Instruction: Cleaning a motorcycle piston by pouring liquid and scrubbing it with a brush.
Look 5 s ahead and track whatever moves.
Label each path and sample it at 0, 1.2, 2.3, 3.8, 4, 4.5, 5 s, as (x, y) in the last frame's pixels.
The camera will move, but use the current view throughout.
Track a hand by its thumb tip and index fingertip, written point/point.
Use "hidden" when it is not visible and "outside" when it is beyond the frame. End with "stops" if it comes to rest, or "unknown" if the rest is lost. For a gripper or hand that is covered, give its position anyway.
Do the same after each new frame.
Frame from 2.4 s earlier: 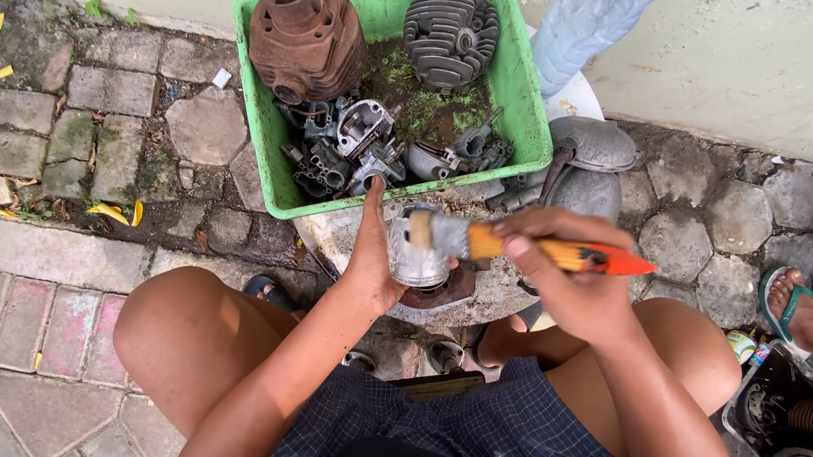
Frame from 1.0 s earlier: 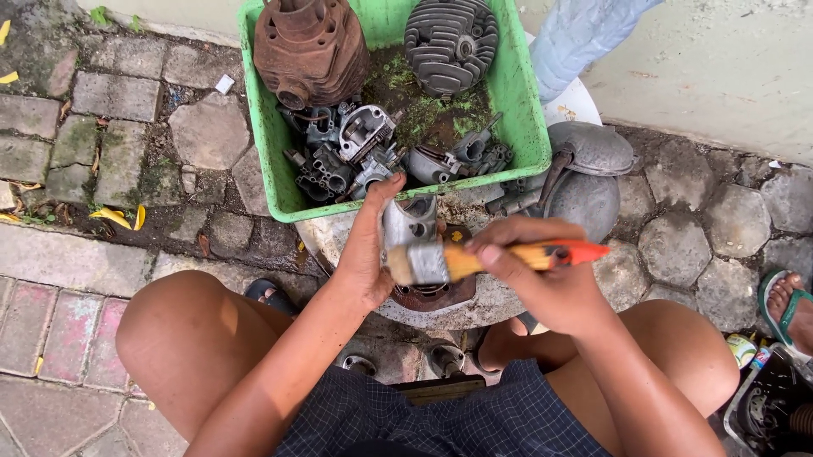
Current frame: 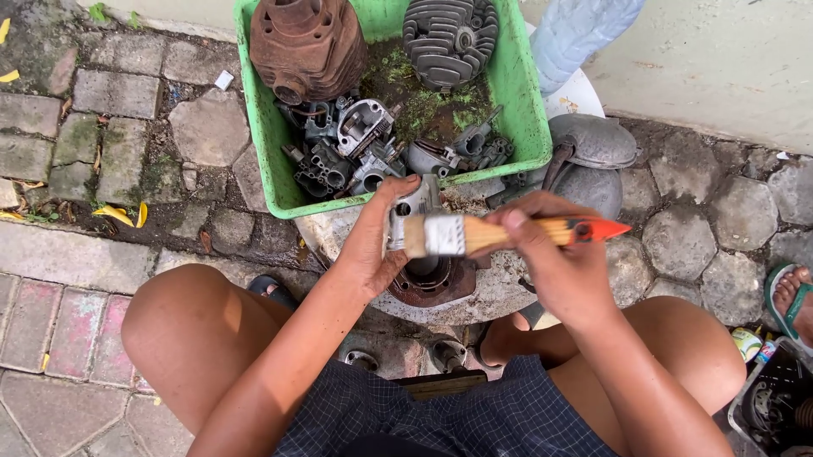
silver metal piston: (412, 216) (429, 279) (430, 226) (409, 209) (405, 203) (403, 209) (418, 223)
paintbrush with orange-tipped wooden handle: (511, 234) (558, 251) (524, 288) (536, 255) (507, 271) (503, 283) (498, 290)
left hand: (407, 189)/(418, 198) (448, 241)/(454, 259) (413, 192)/(448, 208) (386, 183)/(409, 176) (384, 186)/(393, 184) (387, 187)/(412, 191) (407, 210)/(410, 220)
right hand: (502, 219)/(487, 230) (527, 234)/(530, 258) (489, 297)/(482, 281) (513, 261)/(515, 250) (485, 283)/(474, 270) (474, 293)/(467, 279) (472, 306)/(460, 294)

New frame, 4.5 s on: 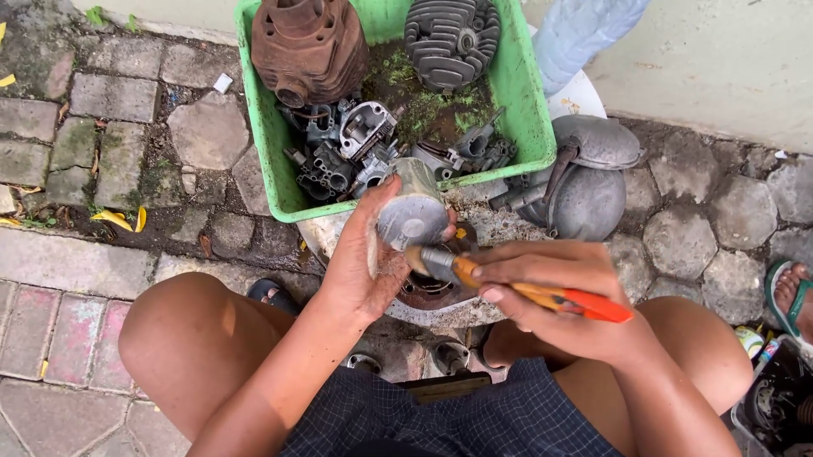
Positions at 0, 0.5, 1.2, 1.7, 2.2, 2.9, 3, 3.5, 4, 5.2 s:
silver metal piston: (412, 209) (426, 224) (420, 227) (420, 224) (417, 224) (418, 226) (421, 227) (416, 223) stops
paintbrush with orange-tipped wooden handle: (516, 284) (512, 292) (553, 290) (489, 306) (517, 260) (454, 306) (477, 285) (475, 309) (470, 305) (473, 320)
left hand: (397, 188)/(421, 191) (415, 211)/(418, 221) (419, 205)/(415, 214) (415, 205)/(417, 212) (409, 194)/(422, 190) (402, 195)/(430, 216) (407, 198)/(424, 212) (400, 198)/(422, 202) (390, 204)/(404, 198) (387, 207)/(397, 202)
right hand: (486, 295)/(479, 281) (486, 308)/(473, 296) (519, 296)/(516, 287) (466, 322)/(453, 307) (493, 271)/(486, 261) (443, 325)/(427, 302) (457, 304)/(432, 284) (454, 322)/(427, 294) (455, 313)/(440, 289) (453, 336)/(454, 314)

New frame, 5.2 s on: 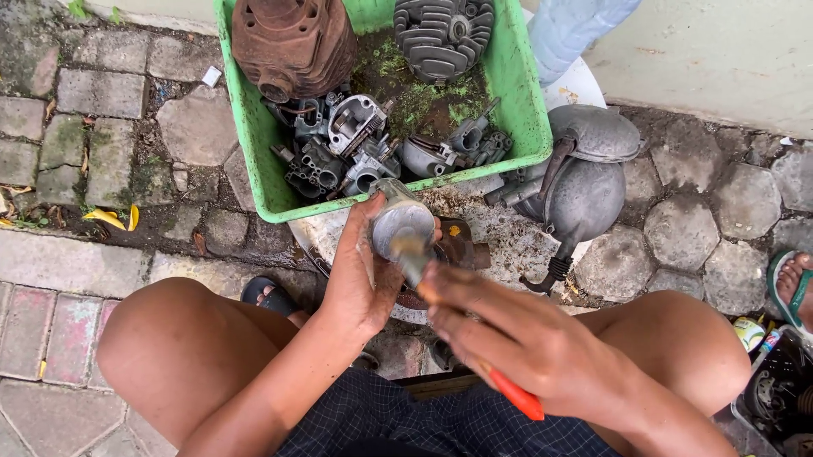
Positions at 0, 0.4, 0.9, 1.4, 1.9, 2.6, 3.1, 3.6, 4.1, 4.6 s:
silver metal piston: (401, 223) (413, 226) (417, 225) (417, 231) (413, 228) (423, 231) (427, 229) (409, 219) (410, 211) (405, 236)
paintbrush with orange-tipped wooden handle: (462, 328) (466, 337) (471, 331) (525, 258) (520, 272) (484, 331) (524, 289) (555, 287) (531, 298) (553, 273)
left hand: (375, 208)/(386, 202) (390, 205)/(404, 201) (391, 208)/(405, 194) (393, 206)/(406, 204) (390, 200)/(411, 196) (408, 207)/(428, 209) (402, 216)/(427, 204) (382, 205)/(414, 187) (391, 206)/(393, 207) (396, 214)/(449, 200)
right hand: (442, 345)/(443, 322) (444, 351)/(444, 331) (454, 347)/(437, 327) (501, 256)/(494, 247) (492, 277)/(487, 261) (458, 349)/(441, 329) (502, 302)/(494, 296) (528, 296)/(521, 278) (507, 310)/(494, 299) (519, 282)/(516, 270)

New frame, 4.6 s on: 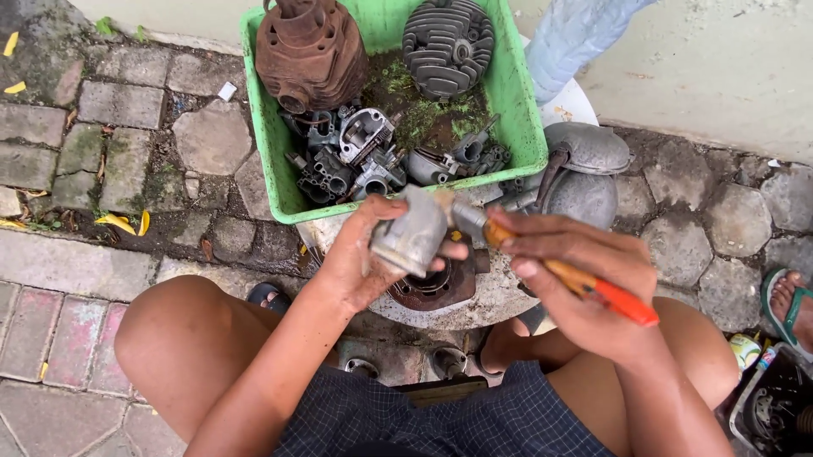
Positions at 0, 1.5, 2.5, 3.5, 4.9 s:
silver metal piston: (410, 231) (413, 243) (426, 248) (423, 236) (410, 237)
paintbrush with orange-tipped wooden handle: (544, 260) (496, 313) (503, 344) (552, 274) (514, 262)
left hand: (403, 209)/(451, 201) (399, 204)/(417, 212) (411, 191)/(455, 244) (411, 200)/(425, 203) (390, 191)/(429, 211)
right hand: (513, 268)/(510, 258) (470, 320)/(460, 316) (475, 356)/(461, 336) (512, 266)/(510, 260) (479, 262)/(474, 254)

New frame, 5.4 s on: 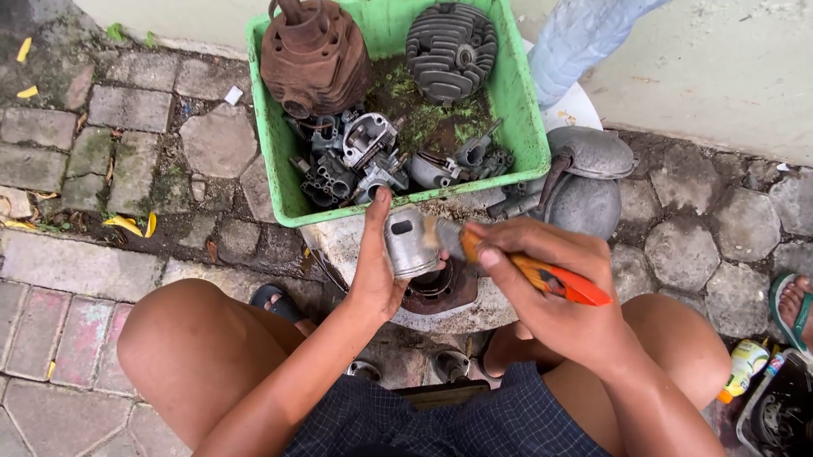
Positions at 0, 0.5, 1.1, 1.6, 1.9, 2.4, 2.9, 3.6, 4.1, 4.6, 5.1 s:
paintbrush with orange-tipped wooden handle: (514, 264) (510, 264) (511, 262) (508, 263) (504, 279) (517, 289) (516, 280) (505, 290) (509, 288) (520, 286) (506, 282)
left hand: (381, 196)/(429, 220) (380, 199)/(399, 189) (387, 196)/(424, 201) (395, 187)/(431, 204) (412, 213)/(414, 225) (420, 236)/(407, 230) (405, 233)/(393, 234) (409, 236)/(392, 233) (390, 233)/(423, 241) (381, 229)/(418, 229) (381, 230)/(409, 229)
right hand: (484, 253)/(481, 256) (478, 257)/(479, 258) (463, 257)/(464, 238) (461, 270)/(454, 263) (448, 270)/(444, 265) (468, 273)/(482, 291) (473, 262)/(490, 283) (467, 278)/(485, 301) (470, 275)/(478, 295) (479, 269)/(493, 291) (475, 262)/(484, 288)

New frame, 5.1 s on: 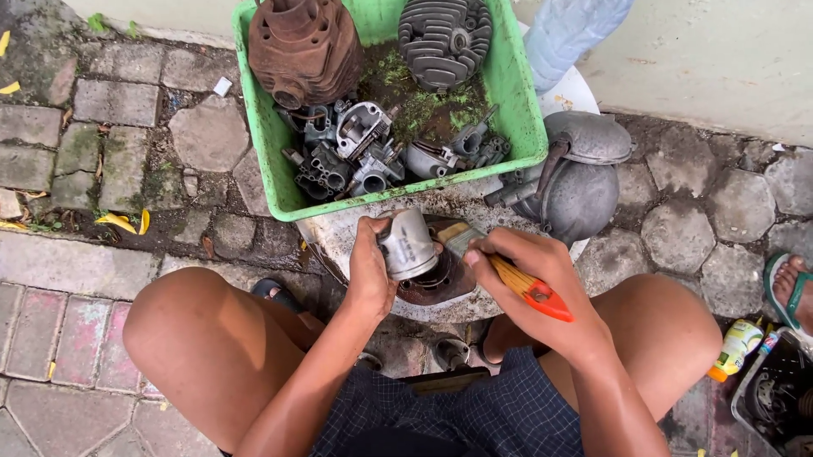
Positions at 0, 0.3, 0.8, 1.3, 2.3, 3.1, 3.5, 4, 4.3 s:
paintbrush with orange-tipped wooden handle: (504, 272) (518, 279) (529, 278) (529, 282) (531, 280) (519, 286) (501, 302) (498, 295) (498, 293)
left hand: (378, 221)/(406, 220) (381, 202)/(420, 211) (401, 239)/(401, 234) (439, 243)/(434, 231) (422, 225)/(398, 211) (422, 230)/(413, 209) (414, 228)/(394, 195) (382, 236)/(404, 212) (388, 233)/(362, 210)
right hand: (473, 253)/(483, 278) (476, 261)/(488, 287) (488, 260)/(496, 282) (487, 263)/(491, 286) (486, 261)/(497, 276) (478, 272)/(493, 281) (462, 294)/(478, 297) (461, 275)/(470, 279) (462, 272)/(471, 276)

